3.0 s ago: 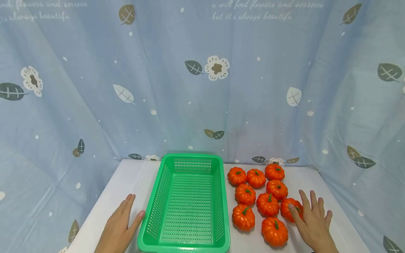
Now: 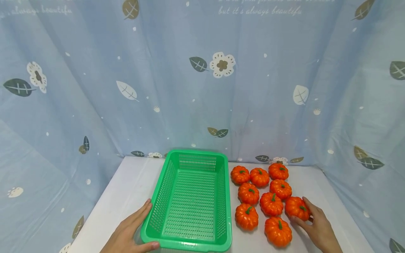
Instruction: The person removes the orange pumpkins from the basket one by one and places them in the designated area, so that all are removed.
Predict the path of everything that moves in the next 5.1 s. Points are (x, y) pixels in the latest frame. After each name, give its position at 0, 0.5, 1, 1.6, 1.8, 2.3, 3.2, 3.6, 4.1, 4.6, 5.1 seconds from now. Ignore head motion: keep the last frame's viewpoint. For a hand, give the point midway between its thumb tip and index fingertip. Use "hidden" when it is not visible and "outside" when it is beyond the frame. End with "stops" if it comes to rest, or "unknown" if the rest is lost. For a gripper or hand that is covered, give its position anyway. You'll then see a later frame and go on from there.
small orange pumpkin: (297, 209) (301, 201) (298, 193) (274, 193) (268, 192) (247, 187) (206, 177) (185, 183) (172, 203) (173, 220) (175, 224)
right hand: (298, 209) (303, 202) (301, 194) (275, 194) (269, 193) (247, 188) (203, 180) (181, 187) (167, 208) (168, 224) (170, 229)

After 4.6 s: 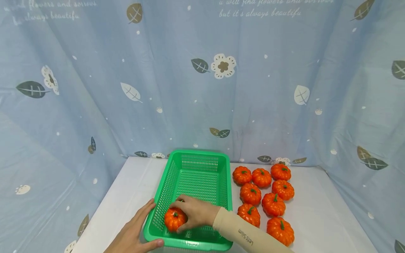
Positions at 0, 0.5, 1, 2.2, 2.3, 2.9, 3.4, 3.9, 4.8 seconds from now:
right hand: (170, 223) (172, 227) (173, 226) (176, 215) (177, 216) (191, 209) (213, 208) (236, 209) (264, 211)

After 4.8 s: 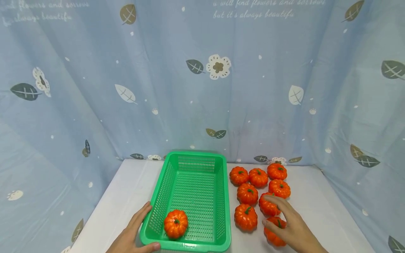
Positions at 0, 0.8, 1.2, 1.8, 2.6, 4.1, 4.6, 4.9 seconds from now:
small orange pumpkin: (275, 232) (275, 232) (277, 230) (277, 229) (275, 228) (260, 210) (253, 208) (244, 208)
right hand: (261, 211) (274, 222) (272, 227) (272, 232) (274, 230) (260, 212) (254, 209) (246, 209)

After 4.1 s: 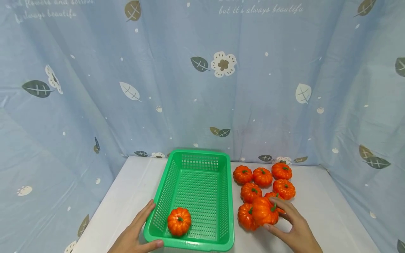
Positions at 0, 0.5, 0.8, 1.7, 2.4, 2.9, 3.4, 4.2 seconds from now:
small orange pumpkin: (265, 212) (257, 209) (249, 209) (232, 204) (217, 208) (213, 208) (207, 210) (203, 223)
right hand: (264, 212) (258, 210) (250, 209) (232, 206) (214, 212) (210, 212) (203, 214) (198, 227)

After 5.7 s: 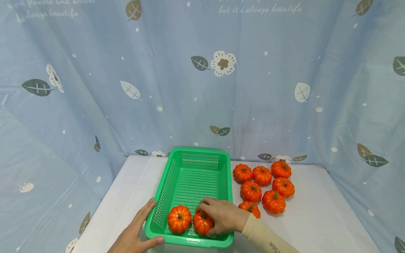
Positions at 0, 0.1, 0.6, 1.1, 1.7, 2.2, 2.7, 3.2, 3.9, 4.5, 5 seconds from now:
right hand: (200, 227) (200, 227) (197, 224) (195, 217) (206, 214) (226, 206) (242, 207) (247, 212) stops

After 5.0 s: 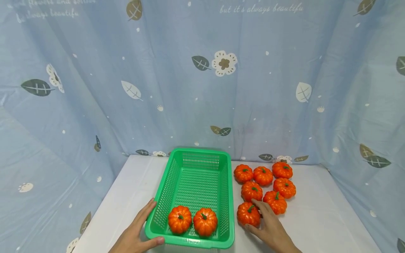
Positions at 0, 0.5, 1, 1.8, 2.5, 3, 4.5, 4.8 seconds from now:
small orange pumpkin: (249, 214) (248, 214) (247, 212) (250, 202) (244, 194) (236, 189) (193, 168) (190, 169)
right hand: (247, 215) (246, 216) (246, 215) (251, 203) (247, 199) (239, 193) (191, 167) (188, 168)

